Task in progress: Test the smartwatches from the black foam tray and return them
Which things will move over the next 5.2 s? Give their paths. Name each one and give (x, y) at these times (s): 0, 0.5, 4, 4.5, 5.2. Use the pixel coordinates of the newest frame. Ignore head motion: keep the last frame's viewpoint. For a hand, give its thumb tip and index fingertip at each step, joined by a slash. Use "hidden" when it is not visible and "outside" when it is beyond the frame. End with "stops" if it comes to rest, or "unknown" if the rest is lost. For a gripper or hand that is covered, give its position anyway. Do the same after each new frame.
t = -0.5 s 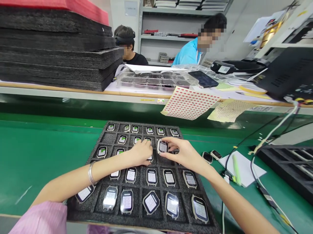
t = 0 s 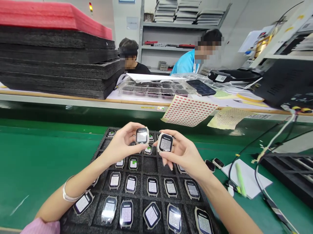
silver square smartwatch: (165, 143) (161, 145) (157, 149) (160, 151) (158, 149)
silver square smartwatch: (142, 136) (139, 141) (82, 147) (135, 149) (133, 147)
left hand: (148, 146)/(146, 130) (144, 150)/(147, 133) (103, 149)/(96, 121) (143, 157)/(141, 134) (142, 154)/(140, 132)
right hand: (160, 152)/(161, 131) (160, 140)/(156, 136) (158, 155)/(156, 134) (158, 149)/(155, 138) (157, 154)/(154, 135)

